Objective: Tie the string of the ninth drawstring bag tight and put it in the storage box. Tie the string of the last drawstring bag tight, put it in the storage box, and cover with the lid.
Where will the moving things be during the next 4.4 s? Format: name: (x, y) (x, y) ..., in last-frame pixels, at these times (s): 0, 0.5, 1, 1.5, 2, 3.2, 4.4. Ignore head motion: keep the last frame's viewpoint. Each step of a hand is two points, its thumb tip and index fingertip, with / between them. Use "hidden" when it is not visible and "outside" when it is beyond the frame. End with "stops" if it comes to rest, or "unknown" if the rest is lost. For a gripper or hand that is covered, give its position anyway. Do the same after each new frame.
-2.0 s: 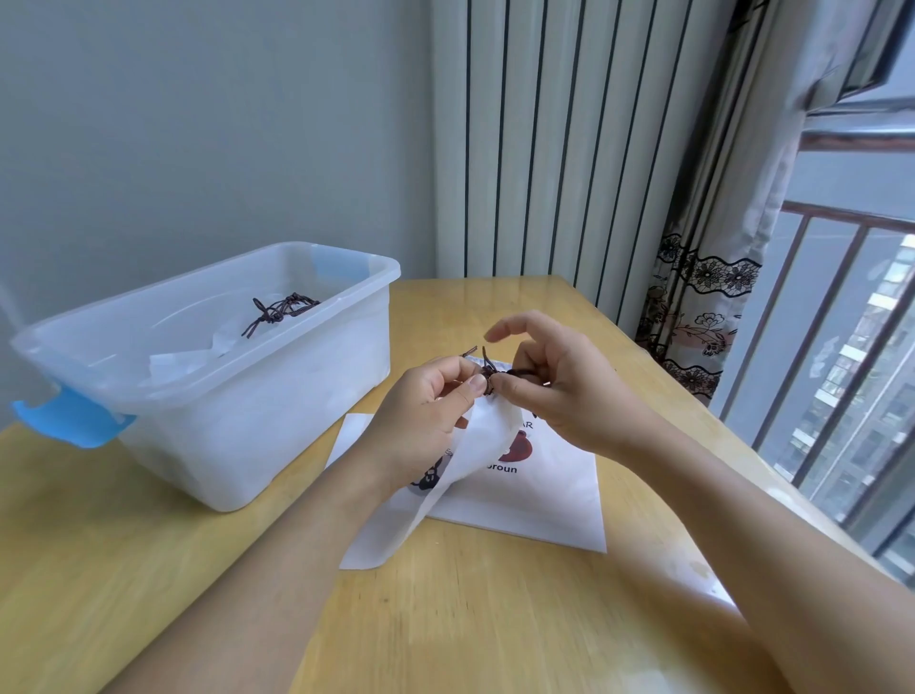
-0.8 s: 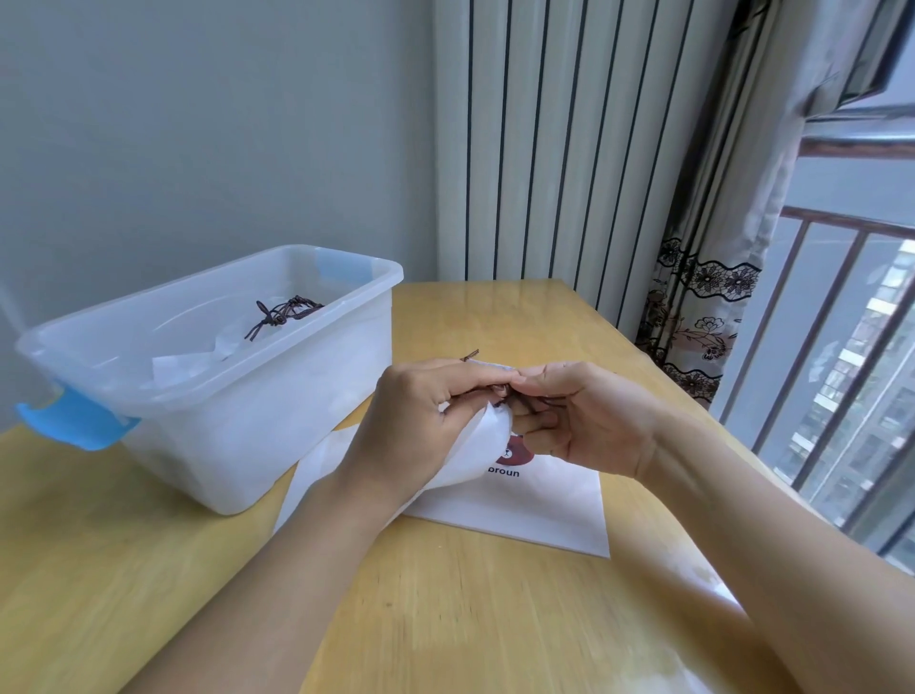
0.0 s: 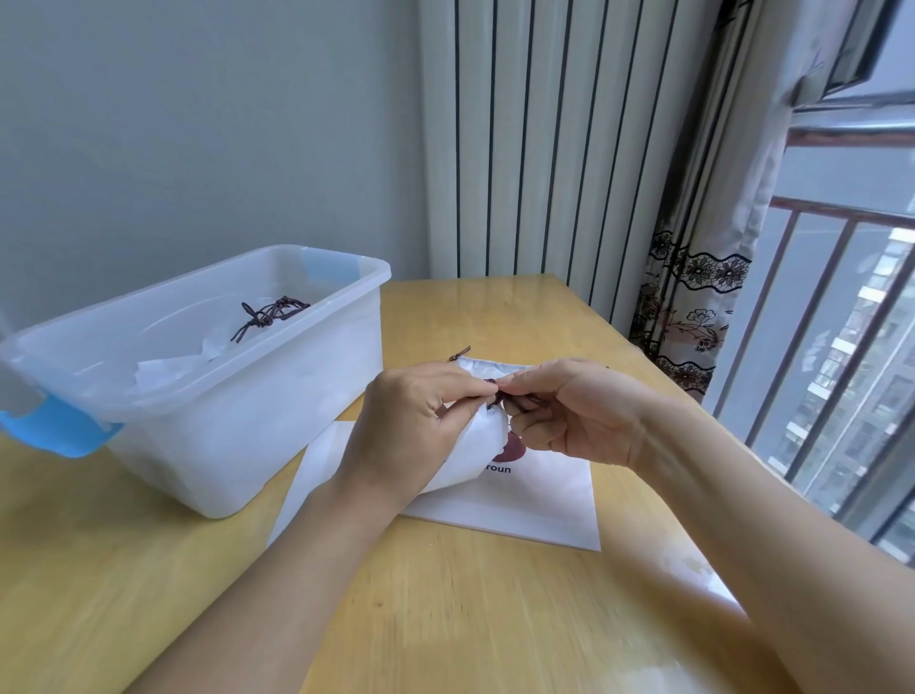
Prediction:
white drawstring bag with cartoon figure print: (456, 464) (442, 453) (451, 456) (435, 470) (292, 166) (233, 333) (233, 333)
white drawstring bag with brown bear print: (508, 451) (508, 451) (508, 451) (508, 451) (508, 451) (508, 451) (499, 489)
left hand: (478, 391)/(492, 384) (447, 359)/(457, 360) (441, 379)/(449, 375) (455, 364)/(468, 370) (261, 130)/(152, 79) (337, 266)/(341, 250) (383, 349)/(380, 374)
right hand: (499, 397)/(516, 400) (504, 360)/(524, 369) (507, 367)/(507, 376) (463, 409)/(512, 424) (421, 110)/(403, 120) (496, 392)/(528, 370) (581, 341)/(618, 365)

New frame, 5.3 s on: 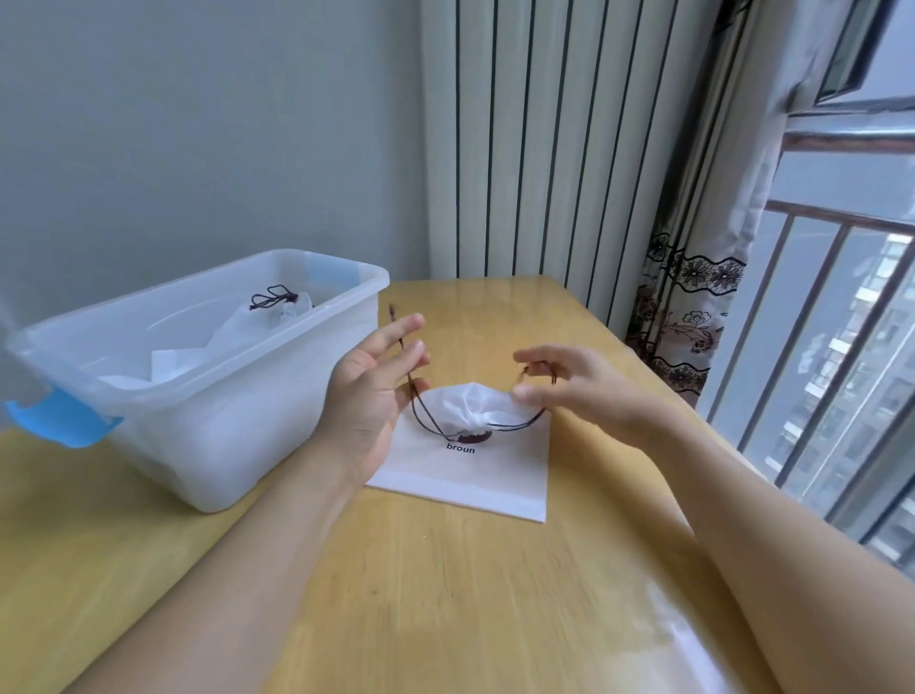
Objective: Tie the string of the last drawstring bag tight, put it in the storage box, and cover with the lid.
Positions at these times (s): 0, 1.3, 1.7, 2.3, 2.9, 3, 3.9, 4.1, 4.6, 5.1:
white drawstring bag with brown bear print: (466, 441) (460, 517) (461, 516) (453, 520) (475, 479) (483, 485) (485, 487) (479, 488) (497, 558) (489, 562)
left hand: (422, 348)/(428, 325) (467, 355)/(493, 365) (453, 357)/(475, 345) (431, 328)/(467, 350) (367, 328)/(363, 361) (369, 338)/(370, 364) (469, 425)/(452, 443) (484, 418)/(472, 445) (470, 386)/(487, 414) (486, 385)/(496, 418)
right hand: (508, 398)/(511, 370) (502, 351)/(493, 353) (513, 333)/(496, 308) (489, 330)/(486, 409) (597, 324)/(609, 336) (597, 329)/(601, 344) (508, 403)/(530, 427) (507, 406)/(524, 422) (491, 401)/(508, 423) (485, 400)/(479, 397)

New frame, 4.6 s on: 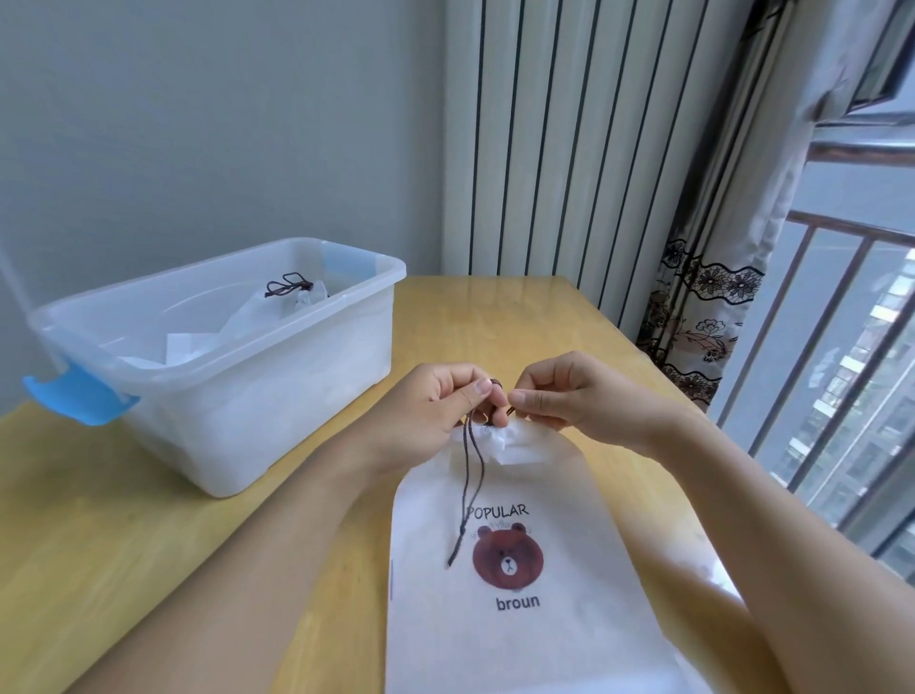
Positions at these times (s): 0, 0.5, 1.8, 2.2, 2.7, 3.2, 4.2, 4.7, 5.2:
white drawstring bag with brown bear print: (508, 558) (499, 561) (522, 553) (513, 563) (491, 551) (485, 550) (497, 530) (526, 503) (544, 507)
left hand: (486, 383)/(502, 412) (503, 382)/(512, 416) (512, 393)/(515, 387) (486, 377)/(503, 407) (461, 357)/(494, 388) (489, 375)/(488, 403) (482, 381)/(486, 380) (486, 374)/(491, 373) (483, 373)/(489, 363)
right hand: (507, 399)/(523, 422) (501, 398)/(495, 394) (524, 357)/(510, 336) (503, 370)/(484, 358) (493, 390)/(500, 405) (488, 395)/(490, 412) (499, 396)/(498, 412) (486, 394)/(493, 401) (485, 394)/(501, 394)

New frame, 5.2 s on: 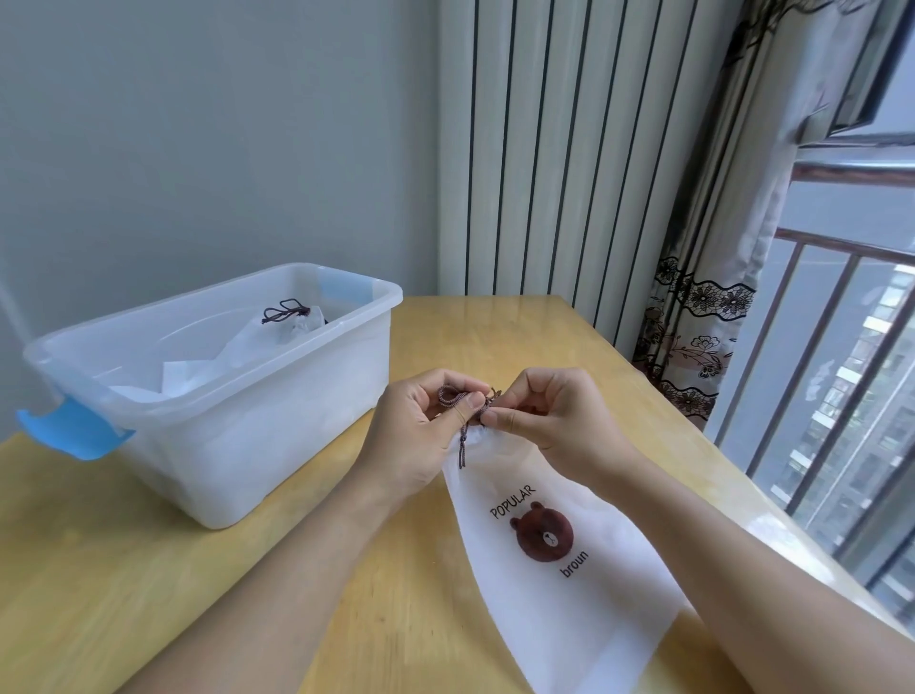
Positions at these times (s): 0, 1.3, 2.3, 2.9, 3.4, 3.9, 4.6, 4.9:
white drawstring bag with brown bear print: (543, 534) (447, 563) (464, 571) (466, 563) (477, 574) (482, 568) (487, 578) (489, 578)
left hand: (480, 398)/(485, 388) (490, 412)/(499, 398) (482, 406)/(488, 403) (475, 405)/(486, 406) (482, 405)/(490, 405) (495, 411)/(505, 406) (488, 407)/(495, 400) (488, 403)/(496, 393)
right hand: (482, 419)/(499, 419) (487, 433)/(468, 416) (511, 404)/(505, 409) (475, 426)/(494, 412) (478, 424)/(496, 432) (491, 420)/(504, 412) (512, 409)/(524, 426) (506, 408)/(486, 404)

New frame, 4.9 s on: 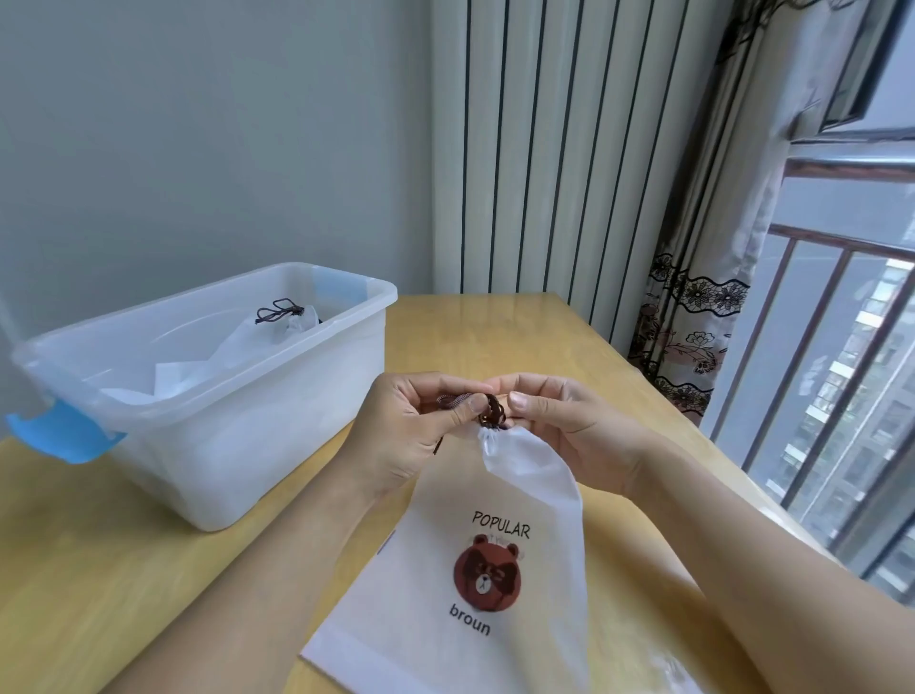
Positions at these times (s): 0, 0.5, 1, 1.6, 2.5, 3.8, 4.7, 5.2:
white drawstring bag with brown bear print: (486, 577) (461, 580) (523, 561) (509, 562) (494, 569) (507, 567) (474, 547) (480, 553)
left hand: (484, 401)/(492, 391) (491, 419)/(495, 409) (489, 418)/(495, 405) (481, 408)/(494, 411) (490, 406)/(499, 399) (486, 402)/(485, 408) (485, 396)/(496, 399) (481, 395)/(483, 387)
right hand: (502, 406)/(482, 402) (490, 433)/(496, 438) (512, 399)/(511, 413) (506, 407)/(506, 415) (495, 390)/(499, 401) (495, 392)/(504, 419) (489, 388)/(501, 421) (495, 379)/(502, 412)

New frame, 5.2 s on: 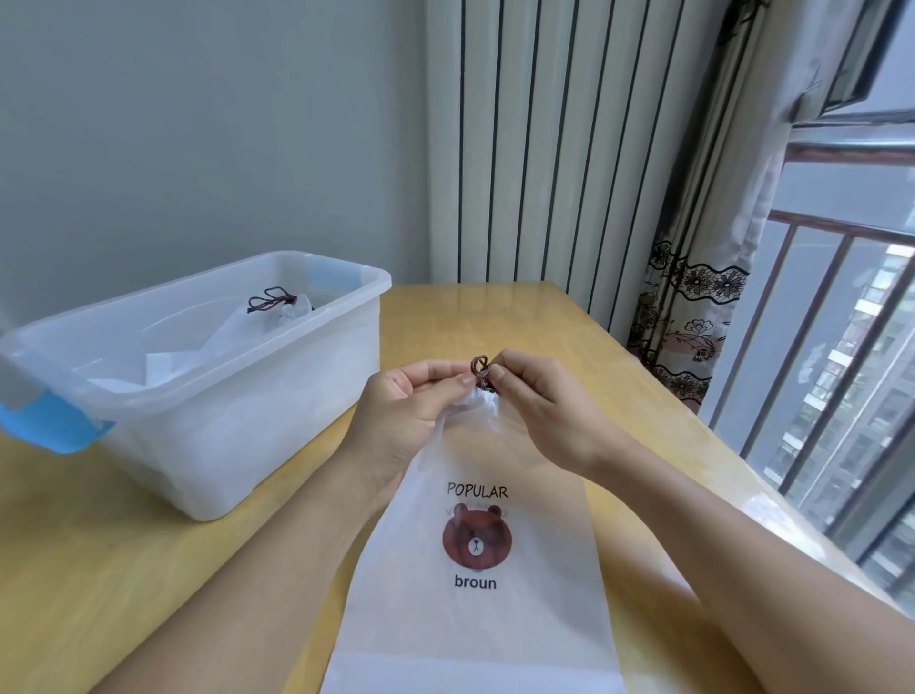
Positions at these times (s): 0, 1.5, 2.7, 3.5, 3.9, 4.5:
white drawstring bag with brown bear print: (476, 539) (480, 554) (458, 532) (441, 540) (438, 554) (456, 550)
left hand: (476, 381)/(478, 374) (496, 418)/(495, 416) (443, 369)/(452, 386) (467, 375)/(473, 379) (469, 375)/(449, 362) (471, 395)/(479, 373)
right hand: (490, 366)/(498, 399) (480, 383)/(483, 421) (494, 368)/(507, 404) (483, 374)/(497, 414) (473, 386)/(496, 420) (477, 378)/(488, 416)

